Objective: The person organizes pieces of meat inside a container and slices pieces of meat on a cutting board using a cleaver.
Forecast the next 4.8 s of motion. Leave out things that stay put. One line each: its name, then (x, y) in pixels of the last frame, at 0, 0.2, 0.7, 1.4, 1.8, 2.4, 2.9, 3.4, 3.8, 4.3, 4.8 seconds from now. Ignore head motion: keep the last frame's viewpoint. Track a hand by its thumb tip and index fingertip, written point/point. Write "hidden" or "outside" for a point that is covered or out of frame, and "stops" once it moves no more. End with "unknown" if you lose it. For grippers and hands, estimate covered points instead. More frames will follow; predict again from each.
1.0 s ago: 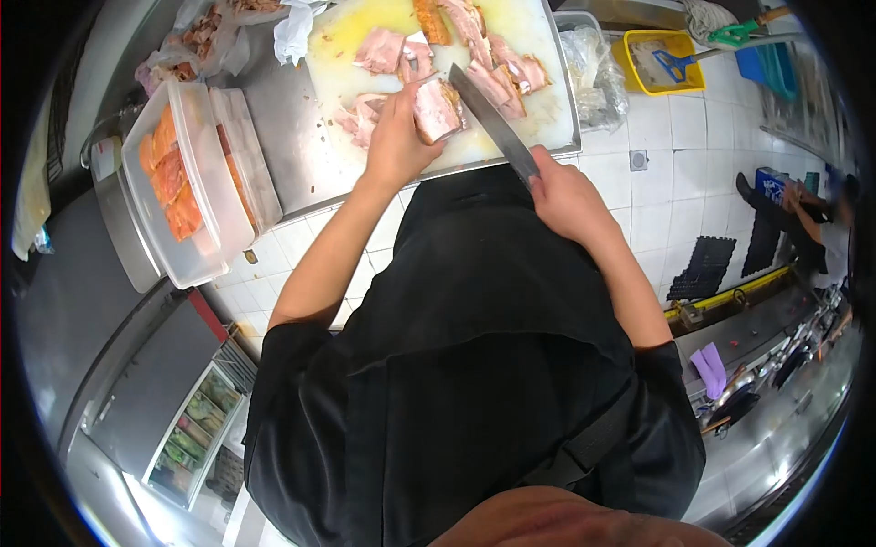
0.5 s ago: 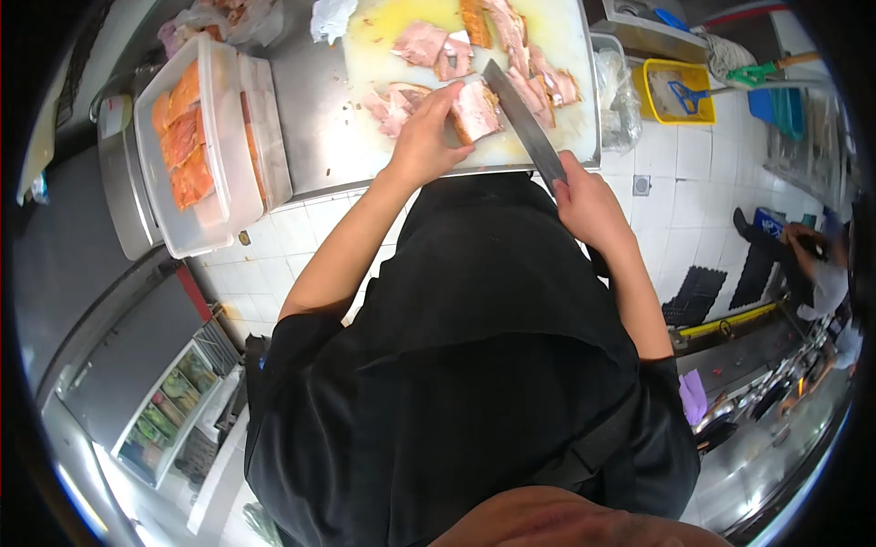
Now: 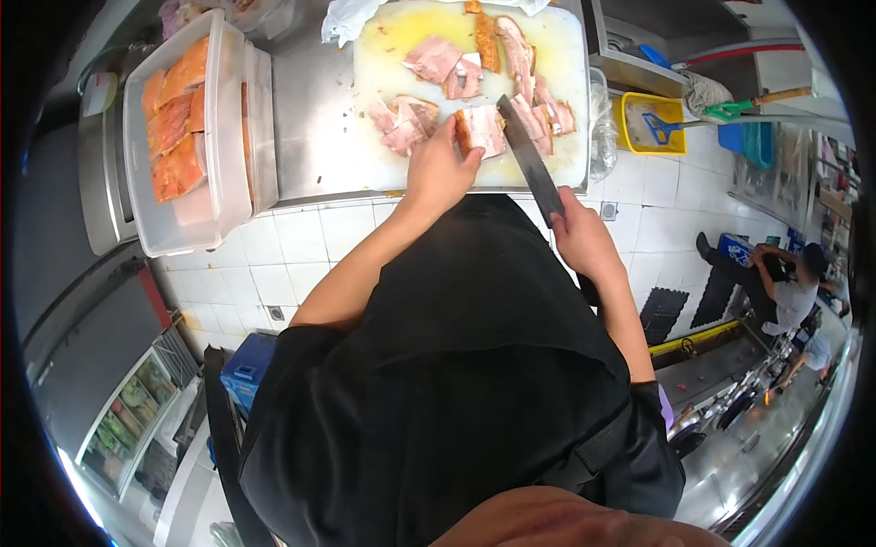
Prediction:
steel cleaver: (532, 164) (532, 164) (535, 161) (514, 138) (521, 150) (505, 132) (533, 137) (511, 123) (506, 141) (494, 120) (516, 156)
left hand: (481, 150)/(453, 117) (482, 155)/(454, 113) (483, 162)/(466, 104) (486, 164)/(469, 114) (482, 160)/(468, 113) (482, 156)/(467, 112) (478, 120)/(467, 97) (483, 124)/(479, 109) (481, 123)/(479, 111) (484, 123)/(482, 112) (474, 134)/(458, 136)
right hand: (555, 216)/(558, 196) (555, 218)/(558, 199) (556, 220)/(560, 204) (533, 203)/(533, 190) (537, 208)/(539, 199) (515, 174)/(516, 162) (554, 204)/(554, 183) (534, 191)/(534, 181) (528, 196)/(527, 183) (515, 172)/(516, 159) (545, 215)/(541, 197)

